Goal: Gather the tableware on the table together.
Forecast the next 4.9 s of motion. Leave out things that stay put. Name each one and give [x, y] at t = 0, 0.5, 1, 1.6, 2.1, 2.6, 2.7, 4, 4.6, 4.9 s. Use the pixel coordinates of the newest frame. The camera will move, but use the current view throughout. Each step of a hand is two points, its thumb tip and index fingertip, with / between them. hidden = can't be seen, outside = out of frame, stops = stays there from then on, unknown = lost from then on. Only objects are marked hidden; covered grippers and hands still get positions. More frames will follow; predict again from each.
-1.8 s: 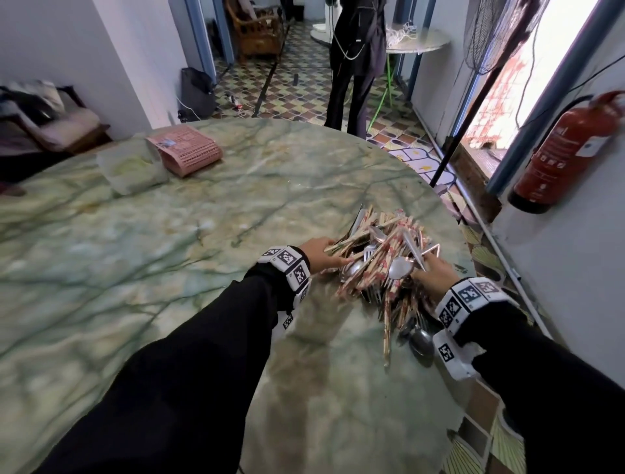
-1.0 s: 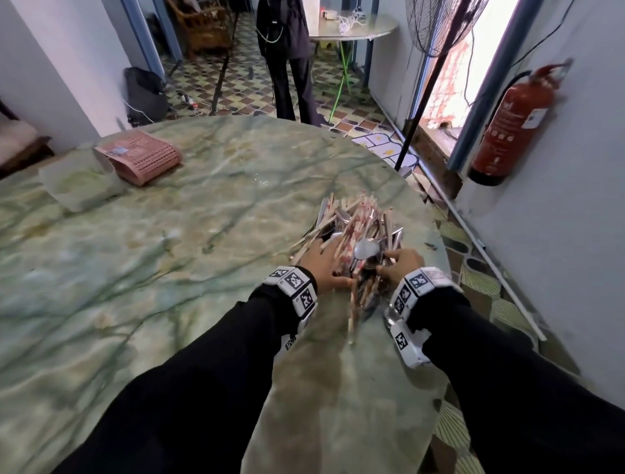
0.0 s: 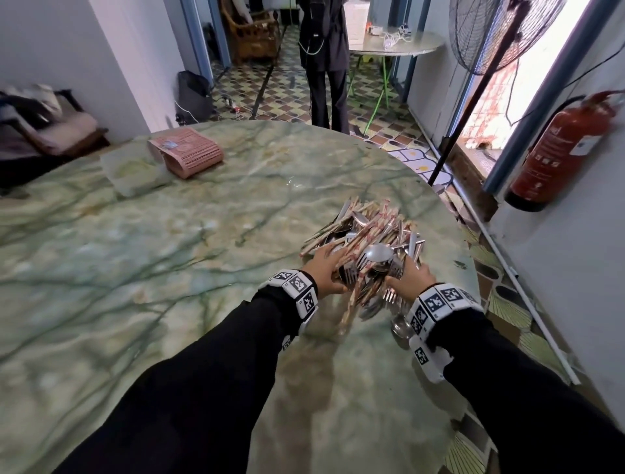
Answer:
pile of cutlery and chopsticks: [371, 247] [419, 259] stops
pink perforated plastic basket: [186, 151] [186, 151] [186, 151] [186, 151] [186, 151] [199, 158] [210, 167] [232, 185] [304, 248] [304, 250]
left hand: [346, 290]/[343, 246] [213, 296]/[214, 265] [92, 299]/[103, 268] [111, 238]/[123, 215] [143, 231]/[157, 209] [143, 232]/[159, 205] [141, 232]/[157, 205] [164, 249]/[185, 226] [199, 330]/[228, 292] [197, 339]/[223, 306]
right hand: [387, 279]/[405, 261] [274, 271]/[290, 244] [139, 301]/[161, 274] [144, 211]/[158, 195] [175, 182]/[172, 170] [193, 184]/[205, 192] [206, 187]/[215, 184] [225, 193]/[228, 187] [307, 271]/[313, 265] [301, 279]/[311, 277]

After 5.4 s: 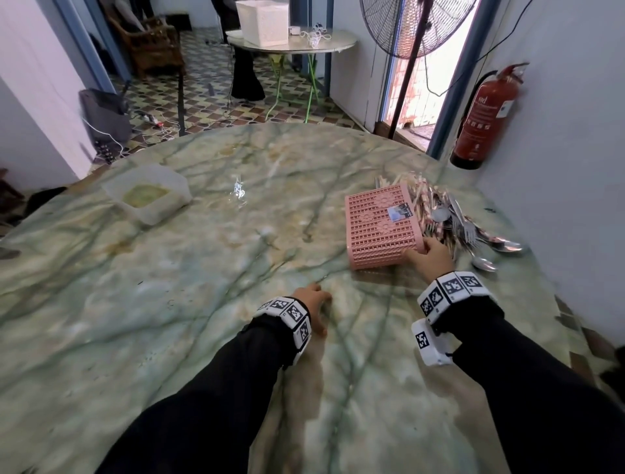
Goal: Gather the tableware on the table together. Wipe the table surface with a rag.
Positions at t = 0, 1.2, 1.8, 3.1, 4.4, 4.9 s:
yellow-green rag: [145, 194] [145, 194] [145, 194] [145, 194] [166, 175] [178, 256]
left hand: [326, 332]/[328, 298] [215, 300]/[222, 274] [173, 290]/[187, 266] [101, 195]/[117, 181] [126, 177]/[139, 163] [121, 258]/[148, 235]
right hand: [404, 249]/[410, 243] [244, 308]/[264, 292] [204, 292]/[226, 281] [99, 199]/[125, 197] [150, 170]/[160, 175] [149, 264]/[158, 236]

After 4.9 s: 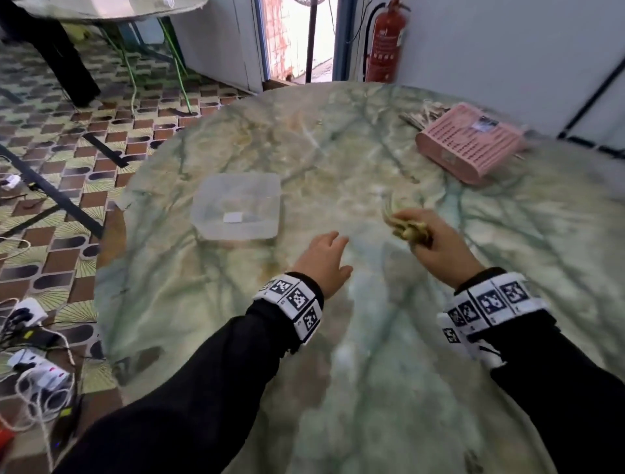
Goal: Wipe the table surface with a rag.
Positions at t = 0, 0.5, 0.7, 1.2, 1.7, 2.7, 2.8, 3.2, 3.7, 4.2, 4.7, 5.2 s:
yellow-green rag: [406, 228] [405, 281] [411, 280] [529, 293] [576, 329] [591, 209] [569, 207] outside outside [586, 257] [513, 250] [490, 225]
left hand: [351, 262]/[346, 230] [412, 358]/[380, 291] [410, 358]/[381, 290] [415, 349]/[382, 287] [525, 307]/[491, 270] [569, 325]/[510, 274] [568, 325]/[508, 274] [568, 325]/[507, 274] [568, 326]/[503, 274] [573, 323]/[506, 272] [573, 321]/[507, 277] [539, 375]/[477, 341]
right hand: [409, 243]/[395, 215] [397, 274]/[407, 255] [396, 293]/[400, 262] [555, 314]/[510, 280] outside/[552, 324] [605, 221]/[572, 201] [579, 217]/[553, 198] outside/[605, 207] outside/[602, 231] [610, 262]/[573, 253] [530, 260]/[499, 246] [498, 240]/[467, 220]

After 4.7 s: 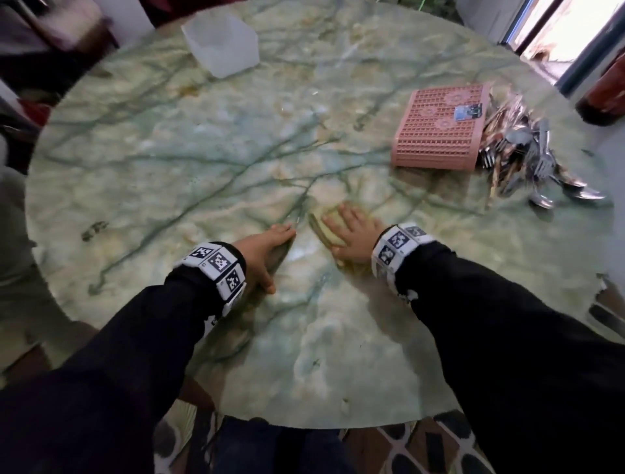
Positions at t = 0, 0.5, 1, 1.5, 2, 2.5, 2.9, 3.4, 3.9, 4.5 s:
yellow-green rag: [335, 231] [349, 200] [348, 226] [318, 257] [312, 248] [295, 244] [238, 207] [281, 157] [321, 149] [232, 180]
left hand: [273, 291]/[289, 227] [197, 267]/[201, 216] [191, 265]/[200, 220] [162, 263]/[173, 214] [162, 264]/[176, 215] [172, 226]/[189, 202] [194, 205]/[207, 170] [195, 205]/[206, 170] [195, 194]/[205, 168] [107, 180]/[130, 156]
right hand: [333, 248]/[327, 214] [325, 204]/[338, 178] [327, 235]/[340, 205] [300, 264]/[319, 233] [287, 255]/[316, 228] [289, 258]/[304, 218] [243, 224]/[237, 208] [279, 180]/[285, 163] [300, 152]/[317, 141] [203, 185]/[235, 172]

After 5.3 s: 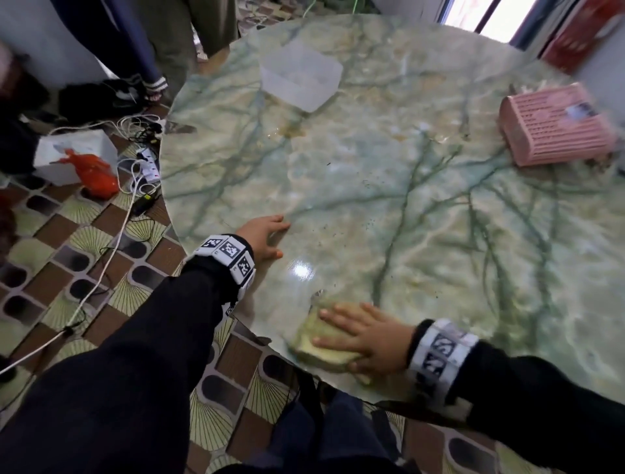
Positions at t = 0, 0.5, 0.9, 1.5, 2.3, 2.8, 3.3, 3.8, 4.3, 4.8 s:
yellow-green rag: [330, 338] [321, 292] [424, 148] [397, 137] [378, 179] [294, 199] [263, 203] [259, 208] [281, 184] [384, 152]
left hand: [280, 252]/[287, 217] [277, 240]/[287, 222] [329, 198]/[332, 166] [325, 203]/[323, 161] [322, 186]/[324, 162] [270, 187]/[281, 174] [224, 196]/[240, 166] [226, 196]/[242, 166] [223, 196]/[242, 168] [232, 132]/[245, 117]
right hand: [342, 370]/[313, 329] [331, 313]/[301, 293] [405, 150]/[408, 138] [391, 147]/[389, 127] [385, 190]/[369, 169] [298, 221]/[282, 194] [255, 217]/[259, 191] [250, 218]/[257, 196] [267, 185]/[286, 164] [369, 153]/[384, 136]

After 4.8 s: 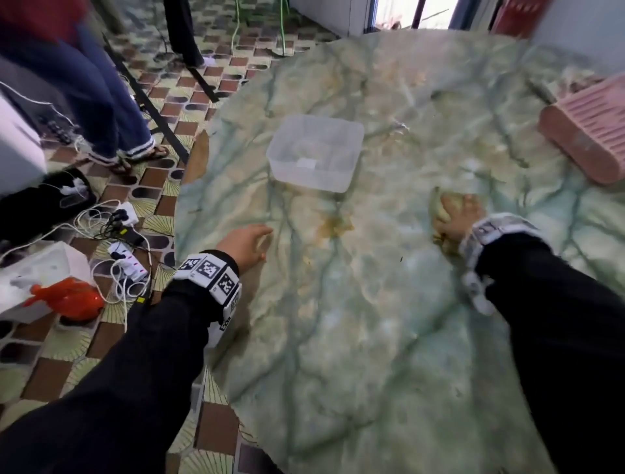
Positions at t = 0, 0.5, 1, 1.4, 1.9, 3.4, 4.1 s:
yellow-green rag: [450, 215] [404, 216] [401, 252] [299, 303] [253, 314] [386, 186] [340, 277]
left hand: [265, 254]/[270, 225] [265, 252]/[273, 213] [250, 253]/[275, 214] [236, 244]/[268, 213] [230, 233]/[263, 212] [296, 227]/[332, 204] [299, 221]/[330, 206]
right hand: [434, 222]/[440, 194] [393, 226]/[400, 197] [387, 263]/[402, 232] [296, 322]/[300, 284] [249, 337]/[253, 295] [377, 193]/[390, 169] [316, 292]/[347, 270]

